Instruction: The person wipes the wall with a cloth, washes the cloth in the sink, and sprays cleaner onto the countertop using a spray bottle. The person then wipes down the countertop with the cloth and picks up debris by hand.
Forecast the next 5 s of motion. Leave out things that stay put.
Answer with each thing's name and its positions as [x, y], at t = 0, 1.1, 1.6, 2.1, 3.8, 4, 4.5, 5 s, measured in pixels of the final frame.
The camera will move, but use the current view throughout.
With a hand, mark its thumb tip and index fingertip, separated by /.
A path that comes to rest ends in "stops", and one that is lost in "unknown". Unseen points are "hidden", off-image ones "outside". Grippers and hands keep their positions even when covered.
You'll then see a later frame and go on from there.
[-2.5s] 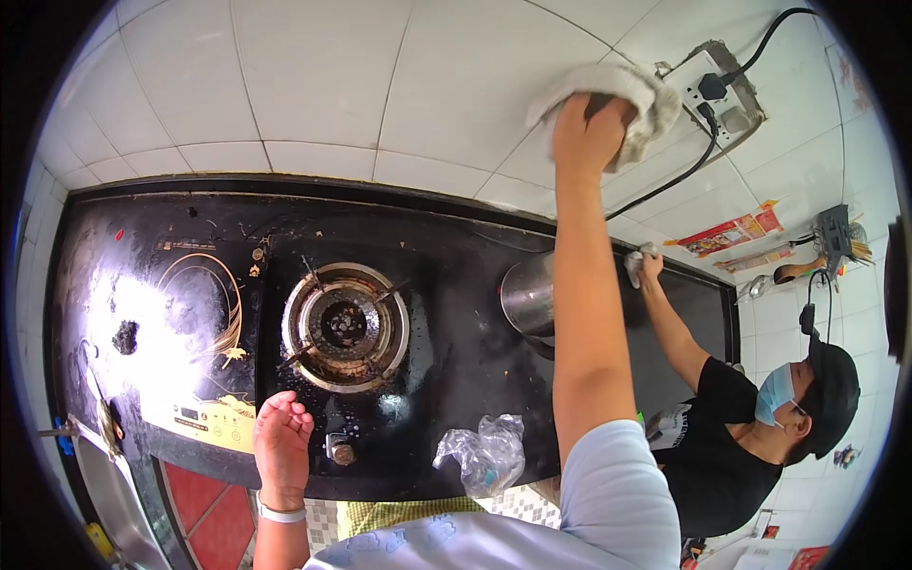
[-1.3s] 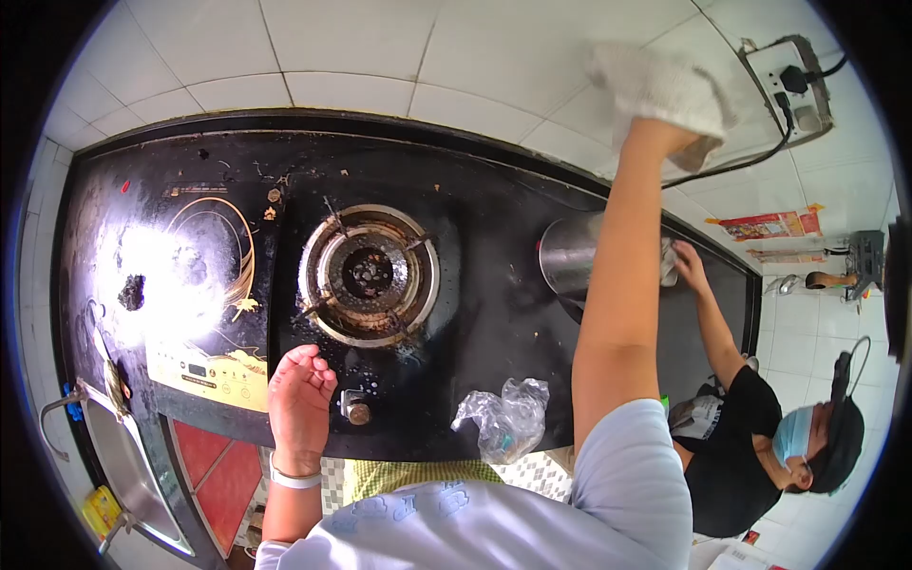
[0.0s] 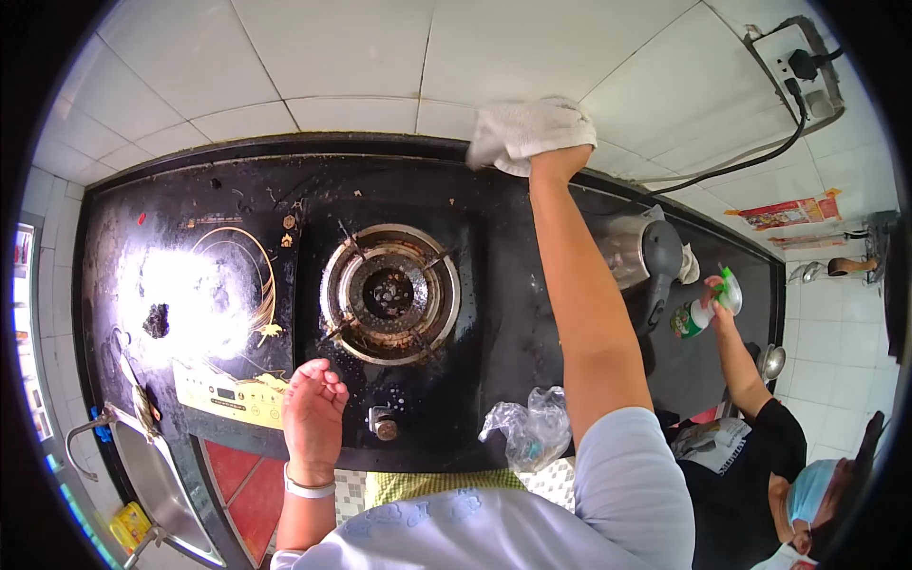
white cleaning cloth: [530, 133] [427, 124] [659, 107] [443, 440] [294, 502] [292, 505] [303, 503] [288, 512]
left hand: [314, 369]/[321, 362] [301, 380]/[313, 372] [363, 392]/[373, 383] [408, 423]/[443, 401] [282, 499]/[287, 482] [277, 500]/[284, 483] [289, 499]/[297, 487] [275, 503]/[282, 491]
right hand: [556, 119]/[562, 124] [474, 96]/[462, 86] [693, 96]/[675, 82] [461, 472]/[448, 446] [537, 498]/[535, 499] [537, 513]/[534, 512] [546, 529]/[542, 526] [545, 535]/[542, 533]

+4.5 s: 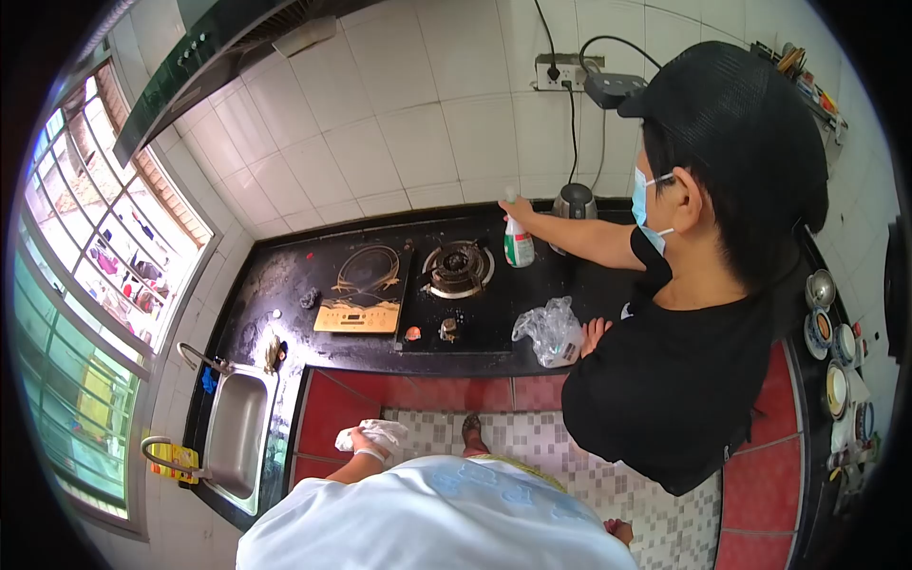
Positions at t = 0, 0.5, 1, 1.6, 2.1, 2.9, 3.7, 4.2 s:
white cleaning cloth: [372, 435] [354, 455] [348, 430] [351, 428] [355, 414] [356, 424] [350, 434] [356, 434]
left hand: [362, 421]/[373, 419] [346, 437]/[357, 436] [343, 412]/[356, 410] [343, 413]/[354, 411] [347, 403]/[357, 399] [346, 412]/[356, 412] [341, 424]/[351, 421] [349, 419]/[362, 420]
right hand: [620, 514]/[616, 514] [618, 519]/[614, 518] [600, 506]/[597, 505] [603, 502]/[600, 503] [599, 498]/[597, 499] [593, 507]/[592, 508] stops

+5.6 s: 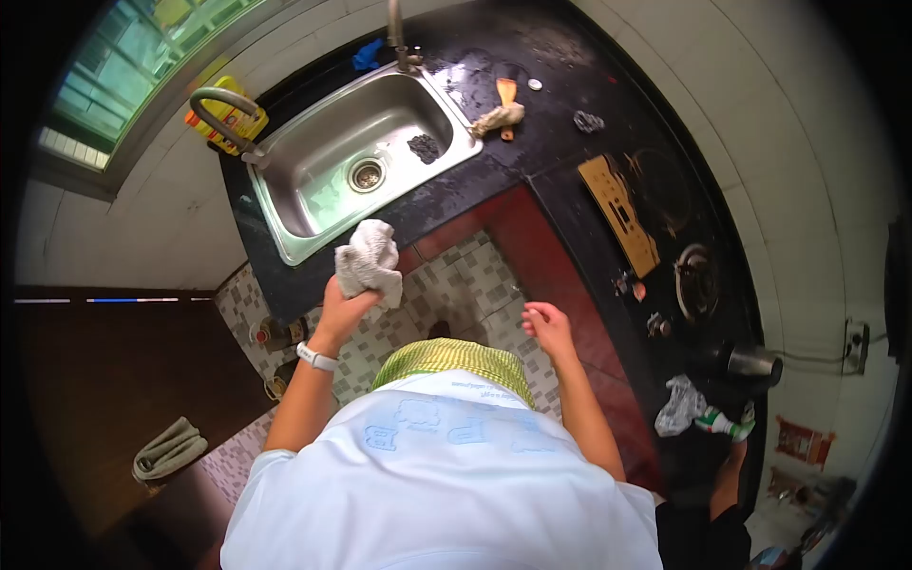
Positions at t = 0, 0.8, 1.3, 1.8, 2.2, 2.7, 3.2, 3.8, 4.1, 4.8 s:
white cleaning cloth: [369, 262] [331, 164] [292, 196] [293, 209] [291, 186] [315, 160] [319, 158] [297, 164] [319, 157] [301, 163]
left hand: [378, 291]/[378, 265] [322, 169]/[320, 161] [285, 194]/[288, 185] [288, 199]/[292, 195] [286, 177]/[291, 177] [300, 171]/[312, 171] [314, 159]/[322, 150] [279, 141]/[301, 139] [313, 154]/[323, 147] [292, 143]/[310, 134]
right hand: [531, 306]/[526, 302] [415, 61]/[408, 66] [278, 142]/[272, 137] [249, 162]/[243, 164] [284, 154]/[282, 147] [318, 130]/[319, 134] [312, 149]/[327, 137] [297, 161]/[302, 159] [318, 124]/[329, 128] [299, 148]/[302, 156]

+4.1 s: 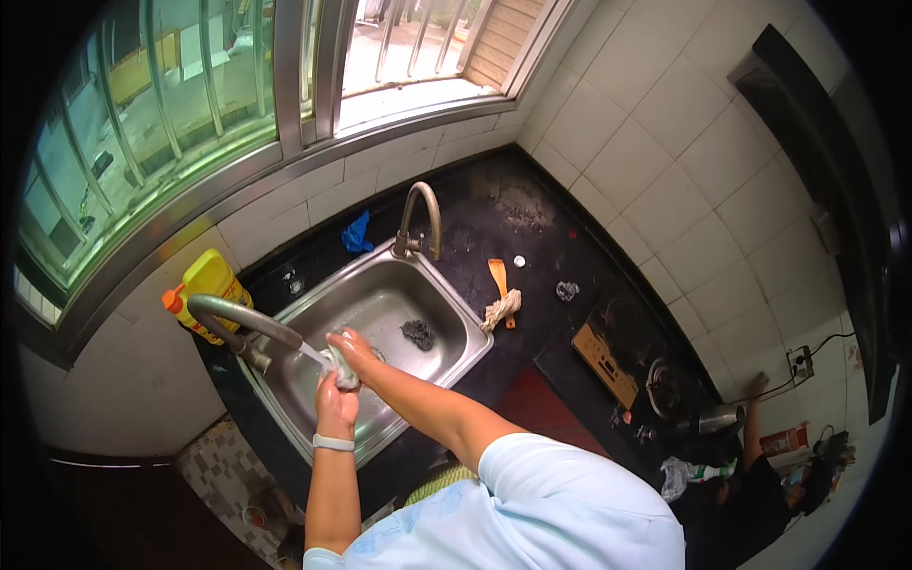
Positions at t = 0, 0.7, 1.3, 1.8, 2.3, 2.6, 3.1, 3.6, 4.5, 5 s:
white cleaning cloth: [341, 365] [323, 374] [319, 374] [313, 367] [325, 358] [337, 379] [357, 380] [376, 380] [421, 397] [530, 423]
left hand: [333, 362]/[341, 353] [311, 353]/[332, 344] [295, 358]/[318, 348] [304, 353]/[313, 351] [321, 364]/[319, 359] [330, 382]/[328, 374] [279, 370]/[277, 374] [263, 371]/[255, 373] [357, 412]/[380, 407] [529, 434]/[524, 404]
right hand: [335, 327]/[344, 329] [316, 356]/[315, 360] [316, 366]/[316, 362] [317, 356]/[323, 350] [324, 351]/[316, 359] [324, 369]/[316, 380] [371, 350]/[360, 364] [393, 345]/[375, 357] [431, 374]/[418, 369] [548, 411]/[544, 403]

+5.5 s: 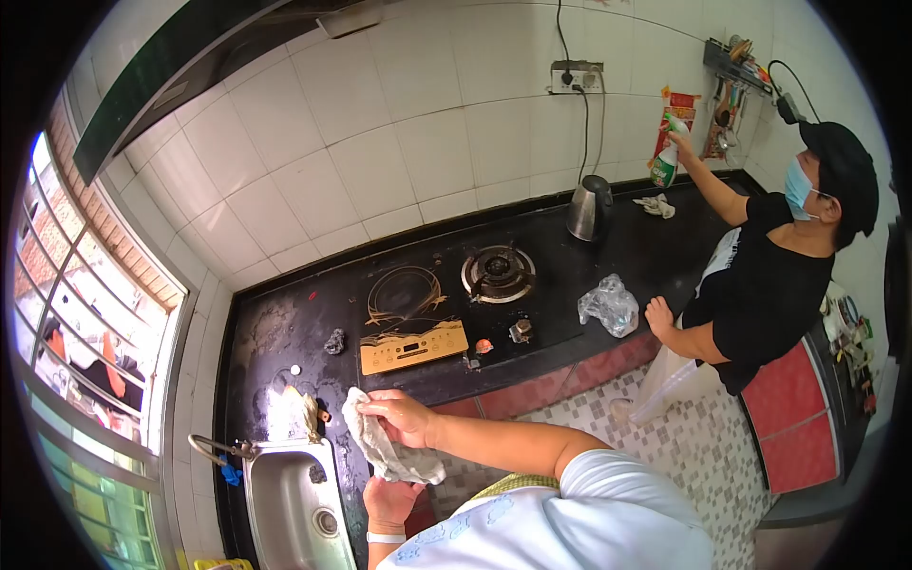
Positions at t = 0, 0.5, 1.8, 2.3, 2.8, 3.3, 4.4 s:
white cleaning cloth: [385, 446] [351, 464] [438, 346] [386, 155] [293, 120] [419, 214] [373, 180]
left hand: [377, 473]/[392, 444] [382, 481]/[367, 457] [388, 394]/[383, 379] [298, 377]/[302, 374] [303, 343]/[307, 343] [318, 346]/[322, 346] [317, 351]/[321, 349]
right hand: [360, 402]/[353, 404] [316, 432]/[306, 431] [452, 323]/[440, 317] [379, 120]/[387, 120] [291, 140]/[281, 130] [420, 204]/[410, 203] [377, 166]/[362, 161]

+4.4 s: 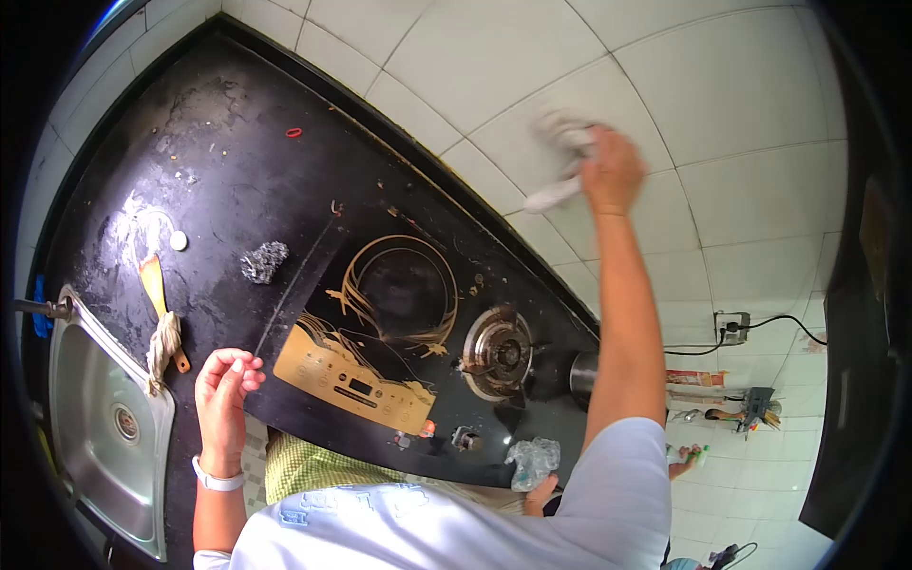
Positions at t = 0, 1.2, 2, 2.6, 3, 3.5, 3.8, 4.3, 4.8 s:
white cleaning cloth: [566, 154] [734, 269] [802, 107] [816, 273] [732, 159] [630, 183] [682, 311] [614, 234] [541, 167]
left hand: [237, 357]/[245, 354] [262, 353]/[268, 353] [290, 335]/[295, 338] [341, 374]/[344, 375] [291, 382]/[296, 381] [336, 376]/[340, 377] [375, 391]/[380, 390] [309, 393]/[313, 392] [305, 368]/[311, 368]
right hand: [591, 153]/[594, 126] [777, 265]/[765, 271] [788, 89]/[800, 83] [809, 254]/[811, 255] [698, 130]/[726, 135] [634, 206]/[636, 195] [676, 298]/[687, 296] [623, 215]/[628, 224] [568, 165]/[573, 170]

